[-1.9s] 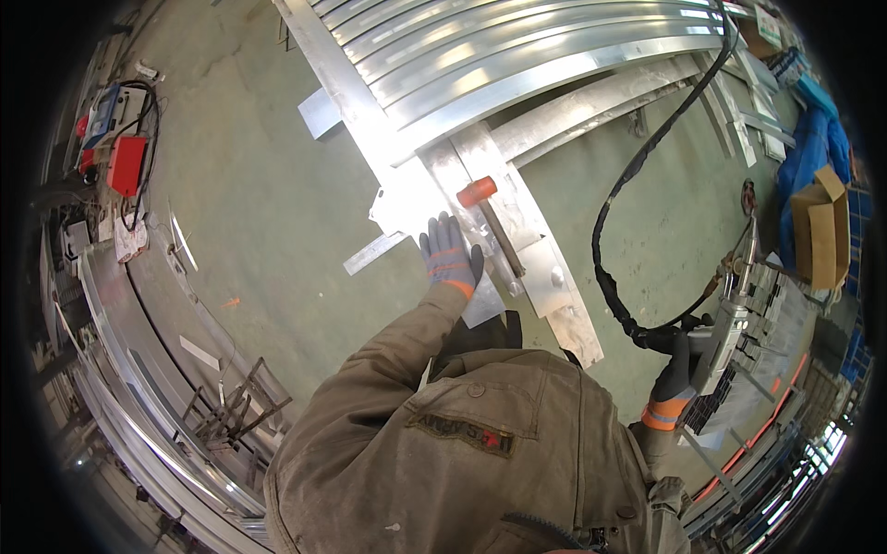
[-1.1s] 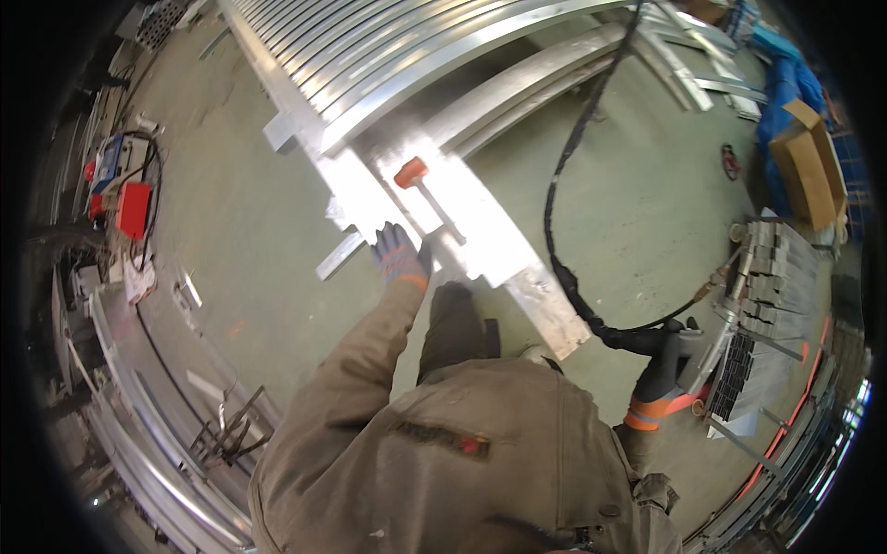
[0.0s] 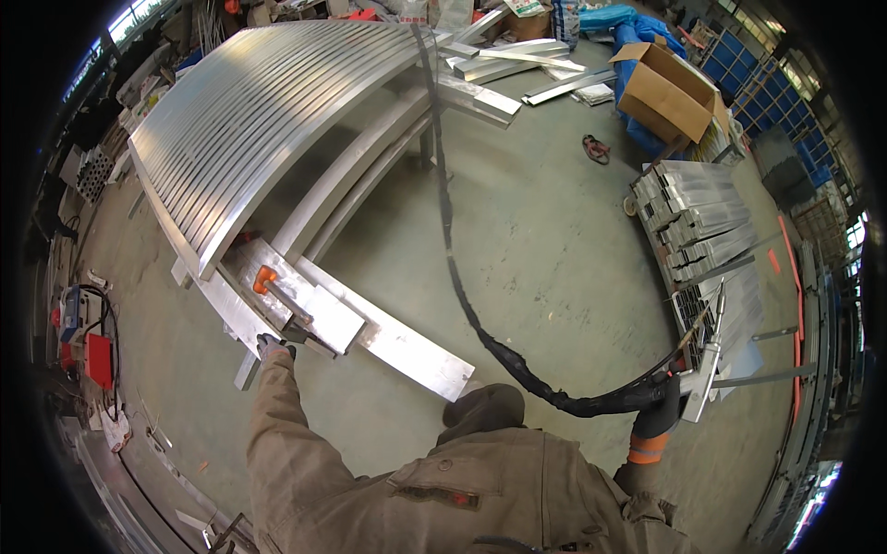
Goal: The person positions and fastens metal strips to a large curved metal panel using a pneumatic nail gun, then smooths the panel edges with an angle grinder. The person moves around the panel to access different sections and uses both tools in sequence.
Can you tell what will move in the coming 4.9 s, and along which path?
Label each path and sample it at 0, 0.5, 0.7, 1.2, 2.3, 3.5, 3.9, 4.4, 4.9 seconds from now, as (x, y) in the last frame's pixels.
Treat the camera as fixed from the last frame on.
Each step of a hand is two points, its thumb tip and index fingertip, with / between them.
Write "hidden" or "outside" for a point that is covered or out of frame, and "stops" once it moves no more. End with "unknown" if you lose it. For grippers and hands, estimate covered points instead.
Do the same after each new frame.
silver welding gun with black hose: (700, 377) (727, 211) (752, 151) (819, 302) (706, 76) (490, 20) (477, 17) (469, 18) (465, 21)
left hand: (293, 348)/(263, 333) (420, 306)/(403, 314) (471, 261)/(483, 285) (557, 91)/(558, 95) (542, 97)/(531, 99) (406, 59)/(392, 68) stops
right hand: (677, 380)/(671, 364) (720, 227)/(702, 211) (761, 181)/(743, 164) (812, 303)/(813, 302) (697, 79)/(693, 84) (496, 22)/(498, 25) (485, 17)/(486, 21) (474, 18)/(473, 21) (470, 21)/(471, 25)

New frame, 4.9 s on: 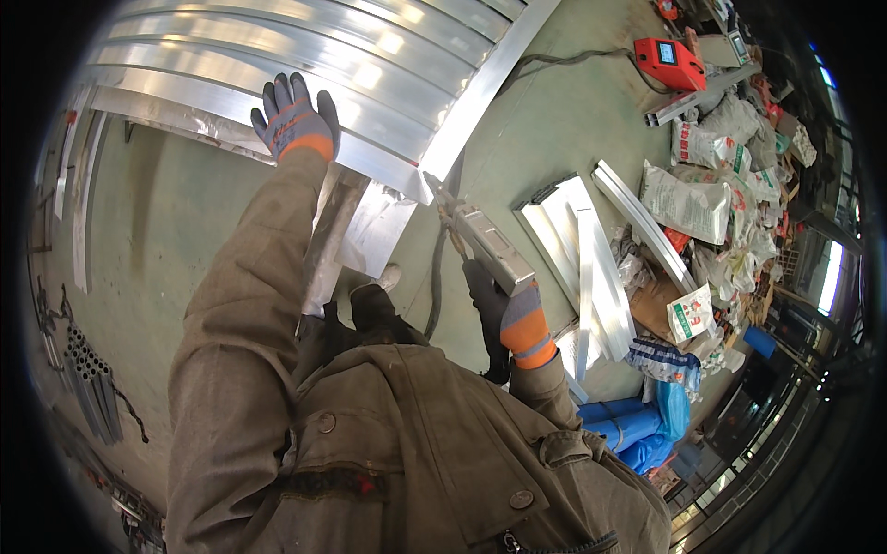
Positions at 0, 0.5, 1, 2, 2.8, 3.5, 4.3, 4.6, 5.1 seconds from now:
silver welding gun with black hose: (488, 248) (526, 271) (528, 374) (547, 352) (579, 255) (669, 171) (744, 58) (724, 43) (719, 49)
left hand: (322, 96)/(293, 74) (320, 96)/(294, 75) (313, 86)/(288, 65) (290, 80)/(263, 69) (288, 78)/(253, 85) outside (717, 67)/(708, 62) (703, 50)/(701, 52) (679, 15)/(671, 13)
right hand: (469, 268)/(472, 266) (505, 292)/(508, 286) (502, 382)/(507, 382) (523, 341)/(535, 349) (555, 246)/(554, 252) (654, 164)/(658, 178) (738, 48)/(742, 59) (724, 39)/(733, 53) (700, 39)/(697, 45)

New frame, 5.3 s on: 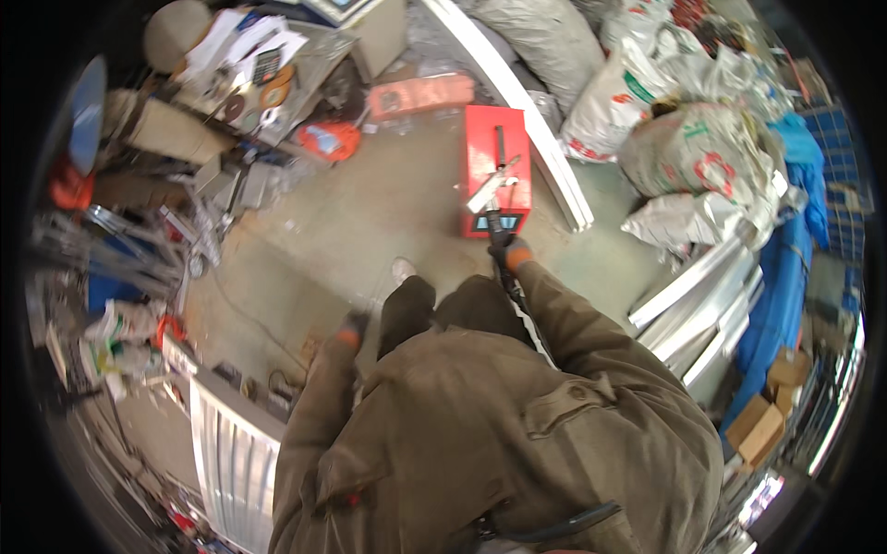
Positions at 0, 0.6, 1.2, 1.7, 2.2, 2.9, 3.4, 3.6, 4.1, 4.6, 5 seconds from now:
silver welding gun with black hose: (489, 193) (468, 180) (504, 155) (522, 145) (514, 146) (514, 146) (514, 146) (514, 146) (514, 146) (514, 146) hidden
left hand: (372, 315)/(367, 314) (343, 391)/(336, 396) (356, 407)/(350, 412) (410, 445)/(404, 451) (436, 437)/(433, 441) (216, 370)/(204, 387) (224, 361)/(217, 376) (222, 360)/(222, 381) (217, 363)/(230, 389) (206, 397)/(218, 421) (210, 470)/(221, 486)
right hand: (488, 249)/(499, 243) (469, 232)/(483, 227) (485, 207)/(495, 205) (501, 193)/(508, 183) (472, 179)/(486, 180) (305, 185)/(305, 186) (216, 221)/(219, 220) (181, 239)/(183, 238) (169, 308)/(173, 303) (178, 339)/(180, 333) (182, 370)/(182, 364)

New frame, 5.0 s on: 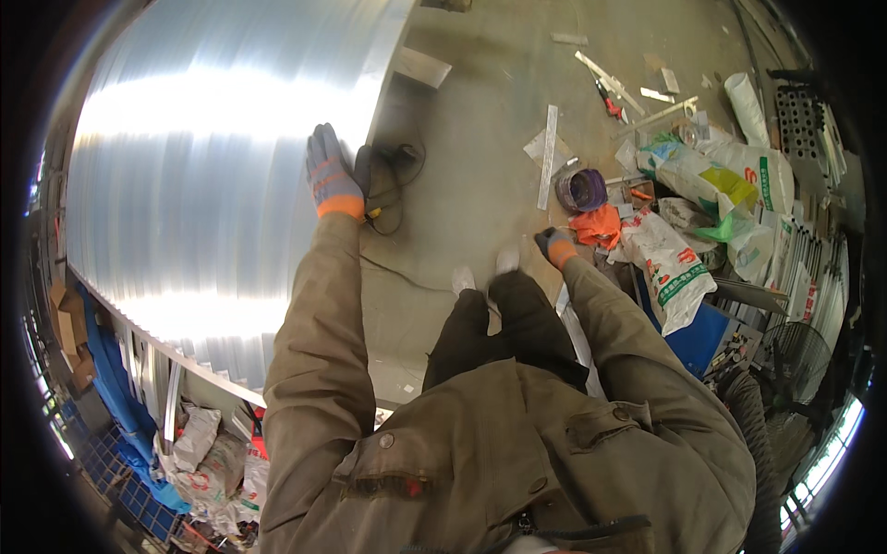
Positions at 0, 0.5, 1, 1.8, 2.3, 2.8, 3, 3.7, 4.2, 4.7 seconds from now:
black angle grinder: (392, 159) (392, 159) (387, 164) (470, 153) (537, 23) outside outside outside outside outside
left hand: (363, 151)/(324, 129) (356, 145)/(327, 118) (345, 175)/(319, 157) (363, 153)/(321, 137) (470, 106)/(422, 67) outside outside outside outside outside
right hand: (533, 235)/(540, 236) (436, 190)/(439, 202) (407, 174)/(409, 183) (472, 166)/(476, 169) (560, 33)/(570, 44) outside outside unknown

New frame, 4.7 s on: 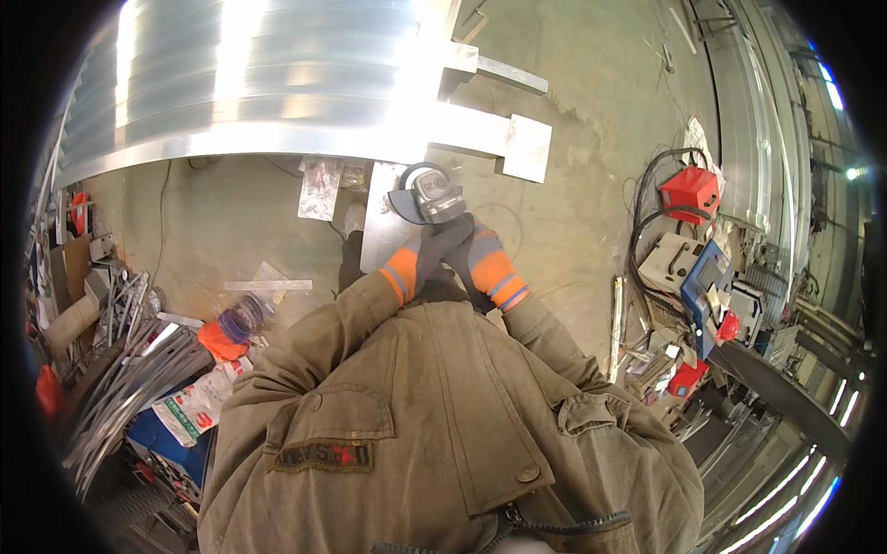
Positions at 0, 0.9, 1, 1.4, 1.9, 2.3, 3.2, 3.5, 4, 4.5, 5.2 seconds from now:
black angle grinder: (437, 211) (444, 201) (444, 199) (443, 196) (442, 196) (440, 192) (436, 181) (435, 180) (431, 172) (428, 175) (435, 180)
left hand: (466, 223)/(466, 224) (474, 205)/(474, 218) (474, 203)/(474, 219) (474, 200)/(476, 217) (475, 203)/(478, 215) (471, 194)/(474, 210) (466, 175)/(471, 202) (463, 171)/(470, 194) (462, 168)/(468, 188) (457, 169)/(463, 189) (465, 178)/(470, 200)
right hand: (437, 240)/(451, 228) (451, 230)/(462, 222) (450, 229)/(462, 219) (453, 227)/(463, 216) (453, 226)/(462, 215) (451, 221)/(462, 212) (448, 207)/(461, 200) (445, 204)/(458, 196) (444, 202)/(452, 187) (443, 204)/(453, 188) (447, 208)/(459, 199)

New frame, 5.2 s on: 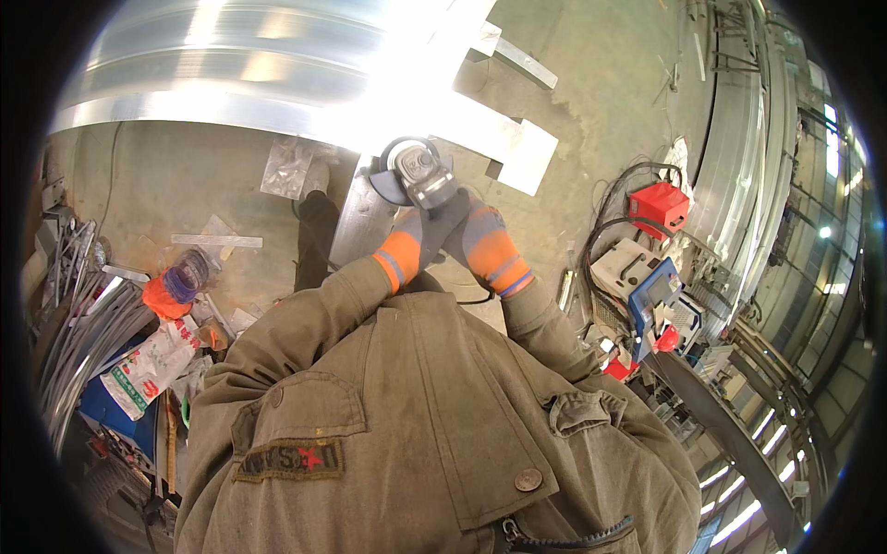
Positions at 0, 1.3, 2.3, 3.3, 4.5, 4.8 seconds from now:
black angle grinder: (428, 186) (450, 206) (442, 200) (428, 193) (461, 184) (456, 170)
left hand: (468, 199)/(461, 211) (488, 229)/(478, 234) (483, 211)/(478, 210) (469, 200)/(468, 208) (501, 194)/(494, 209) (498, 182)/(496, 193)
right hand: (437, 220)/(450, 209) (451, 243)/(462, 227) (452, 233)/(463, 214) (445, 229)/(458, 205) (466, 221)/(477, 198) (469, 207)/(479, 187)

